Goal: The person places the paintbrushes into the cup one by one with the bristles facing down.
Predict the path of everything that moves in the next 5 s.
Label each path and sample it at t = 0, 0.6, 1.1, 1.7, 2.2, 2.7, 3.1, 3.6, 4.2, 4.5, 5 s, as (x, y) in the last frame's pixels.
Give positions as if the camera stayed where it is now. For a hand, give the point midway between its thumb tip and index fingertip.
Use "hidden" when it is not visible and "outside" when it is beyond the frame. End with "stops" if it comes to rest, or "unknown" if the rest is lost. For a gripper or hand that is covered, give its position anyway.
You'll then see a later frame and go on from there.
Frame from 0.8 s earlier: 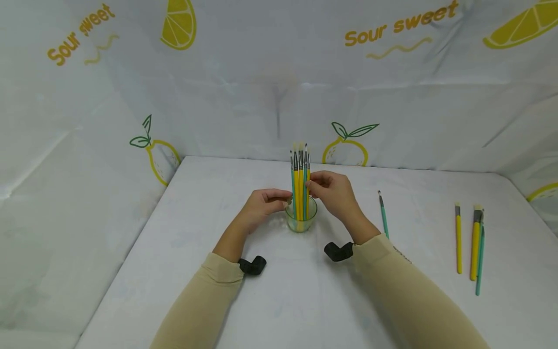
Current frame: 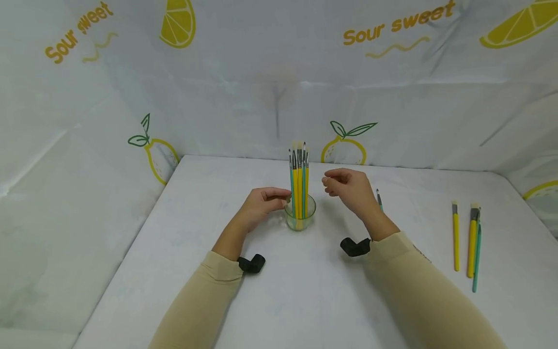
teal round-tip paintbrush: (380, 202) (380, 202) (387, 228) (386, 228) (387, 229) (371, 204) (351, 182) (329, 162) (313, 177) (311, 183) (310, 184)
right hand: (331, 176) (387, 203) (389, 220) (391, 220) (392, 219) (378, 194) (359, 172) (336, 159) (319, 175) (316, 179) (315, 183)

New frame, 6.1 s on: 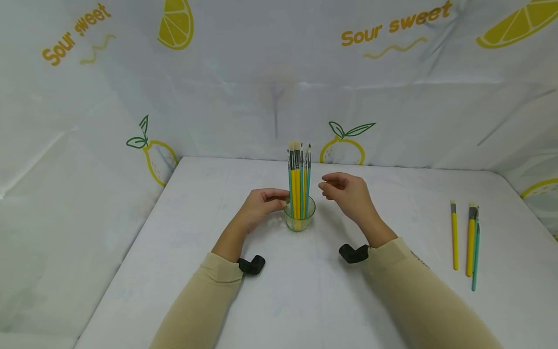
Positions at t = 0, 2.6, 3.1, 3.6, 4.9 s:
thick yellow paintbrush: (471, 239) hidden hidden hidden (391, 178)
teal fine-tip paintbrush: (476, 256) (476, 256) hidden hidden (523, 291)

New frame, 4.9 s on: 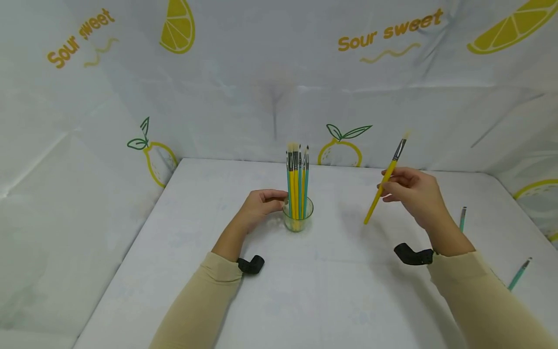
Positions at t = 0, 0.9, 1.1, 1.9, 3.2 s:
thick yellow paintbrush: (386, 178) (331, 161) (323, 167) (308, 183) (301, 186)
right hand: (390, 178) (334, 166) (327, 170) (313, 187) (312, 196)

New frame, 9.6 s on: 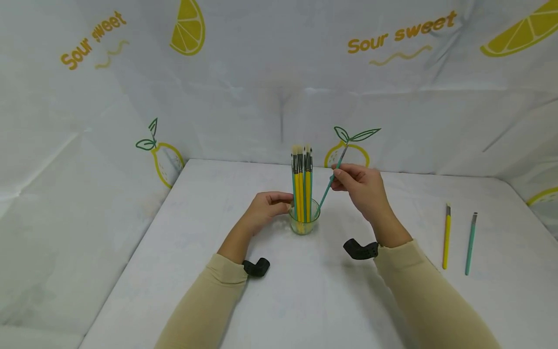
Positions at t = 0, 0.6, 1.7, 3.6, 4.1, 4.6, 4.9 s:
teal fine-tip paintbrush: (333, 176) (324, 185) (315, 188) stops
teal flat-tip paintbrush: (471, 243) (471, 243) (471, 243) hidden hidden (460, 222) (445, 209)
right hand: (339, 170) (329, 180) (323, 191) unknown

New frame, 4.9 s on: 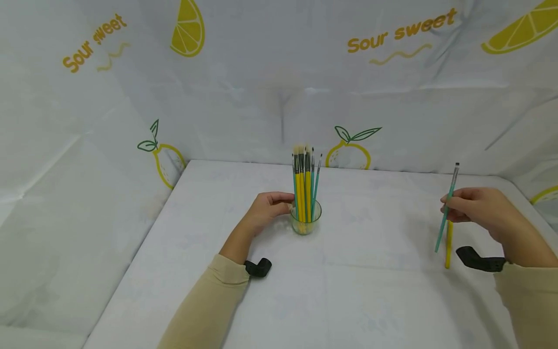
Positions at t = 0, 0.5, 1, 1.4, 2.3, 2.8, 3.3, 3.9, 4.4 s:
teal flat-tip paintbrush: (446, 207) (406, 194) (369, 179) (340, 179) (318, 190) stops
right hand: (449, 203) (411, 191) (374, 179) (346, 174) (322, 192) (320, 195) (320, 196) (369, 191) (422, 194)

